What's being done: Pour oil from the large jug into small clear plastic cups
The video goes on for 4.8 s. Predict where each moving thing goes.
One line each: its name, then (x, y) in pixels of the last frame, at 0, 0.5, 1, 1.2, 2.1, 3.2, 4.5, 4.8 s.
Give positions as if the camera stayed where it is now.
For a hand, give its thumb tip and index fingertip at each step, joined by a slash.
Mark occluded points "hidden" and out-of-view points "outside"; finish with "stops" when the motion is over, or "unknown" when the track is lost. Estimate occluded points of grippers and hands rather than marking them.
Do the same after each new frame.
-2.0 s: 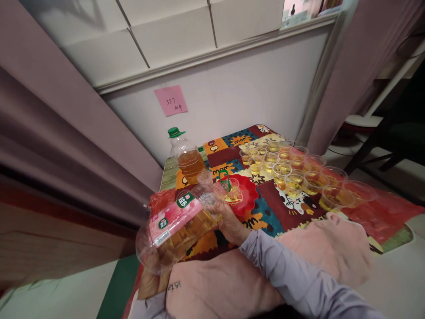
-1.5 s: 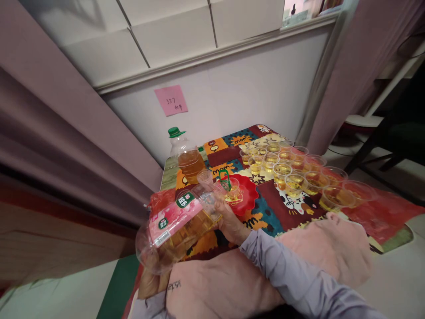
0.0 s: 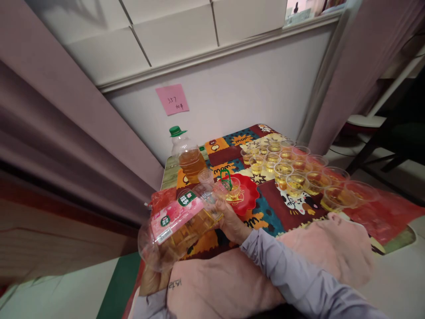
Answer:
large oil jug with pink label: (184, 222) (184, 222) (186, 222) (182, 226) (176, 228) stops
small clear plastic cup: (233, 190) (233, 190) (233, 190) (233, 190) (231, 191) (239, 176) (265, 174) (264, 175)
left hand: (158, 242)/(162, 225) (158, 242)/(166, 224) (138, 254)/(156, 228) (163, 258)/(150, 231) (167, 264)/(152, 237) stops
right hand: (215, 200)/(209, 198) (215, 201)/(207, 197) (205, 210)/(211, 192) (196, 218)/(209, 192) (226, 183)/(227, 174) (233, 177)/(232, 160) (259, 175)/(260, 160) (257, 175)/(259, 160)

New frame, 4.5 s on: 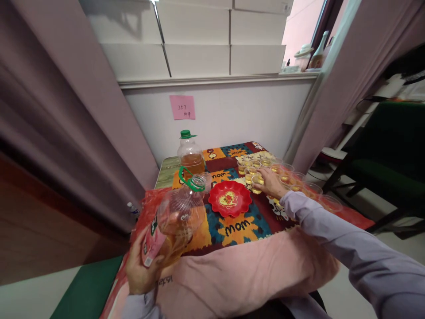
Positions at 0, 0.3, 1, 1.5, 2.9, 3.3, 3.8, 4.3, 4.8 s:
large oil jug with pink label: (174, 223) (175, 223) (178, 227) (179, 224) (179, 220) (177, 222) (175, 217) (177, 218) (180, 209)

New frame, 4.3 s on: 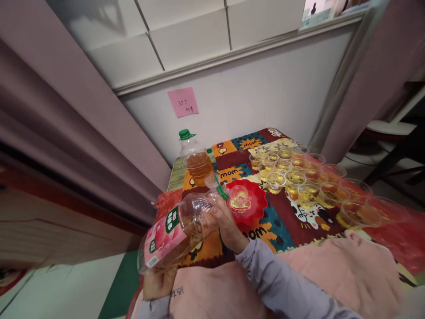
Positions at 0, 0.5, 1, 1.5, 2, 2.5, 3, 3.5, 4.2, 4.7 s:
large oil jug with pink label: (181, 230) (184, 221) (187, 215) (184, 217) (183, 216) (183, 215) (185, 215) stops
left hand: (160, 242)/(159, 224) (166, 229)/(168, 214) (164, 233)/(166, 220) (160, 237)/(162, 223) (161, 235)/(164, 220) (153, 236)/(162, 218) (156, 237)/(160, 219) stops
right hand: (209, 207)/(205, 198) (219, 199)/(215, 187) (220, 197)/(219, 187) (221, 197)/(216, 191) (221, 197)/(213, 191) (222, 195)/(211, 192) (224, 193)/(212, 193) stops

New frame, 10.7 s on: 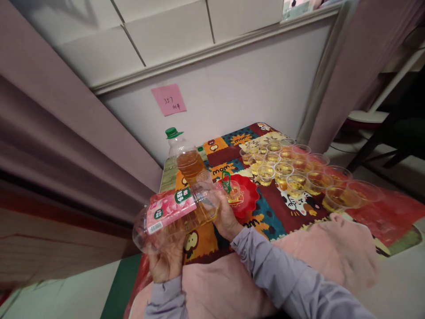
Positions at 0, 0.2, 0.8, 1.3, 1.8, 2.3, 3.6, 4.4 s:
large oil jug with pink label: (180, 215) (180, 215) (180, 215) (180, 215) (180, 215) (181, 214) (173, 222) (174, 222)
small clear plastic cup: (234, 192) (234, 192) (234, 192) (234, 192) (234, 192) (234, 192) (227, 196) (244, 182)
left hand: (150, 244)/(156, 218) (149, 245)/(154, 219) (149, 242)/(154, 220) (148, 243)/(154, 220) (148, 243)/(153, 220) (153, 239)/(161, 221) (173, 251)/(148, 230) (175, 246)/(145, 231)
right hand: (217, 190)/(207, 192) (217, 190)/(208, 192) (217, 190)/(207, 192) (217, 190)/(207, 192) (217, 189)/(206, 192) (215, 190)/(208, 191) (226, 190)/(226, 176) (238, 185)/(239, 163)

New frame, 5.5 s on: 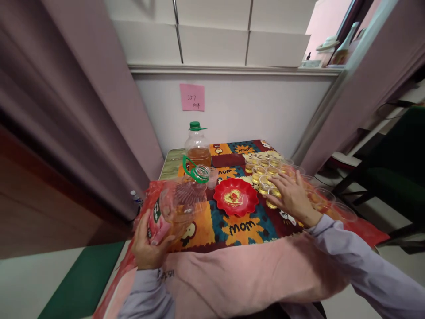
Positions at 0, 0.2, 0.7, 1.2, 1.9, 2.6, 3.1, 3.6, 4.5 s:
large oil jug with pink label: (178, 206) (175, 205) (177, 205) (177, 206) (181, 207) (191, 207) (193, 208) (182, 209) (182, 207)
small clear plastic cup: (266, 185) (268, 188) (275, 197) stops
small clear plastic cup: (212, 176) (212, 176) (209, 178) (208, 179) (233, 194) stops
left hand: (176, 230)/(148, 211) (173, 231)/(147, 212) (172, 234)/(146, 214) (172, 234)/(145, 214) (177, 234)/(148, 213) (186, 237)/(157, 213) (137, 224)/(156, 214) (153, 224)/(157, 208) (156, 218)/(150, 206)
right hand: (264, 194)/(266, 181) (236, 189)/(237, 186) (211, 180)/(210, 181) (209, 180)/(210, 182) (237, 195)/(235, 196) (215, 212)/(215, 190) (213, 197)/(212, 188) (212, 192)/(209, 184) (220, 189)/(212, 183)

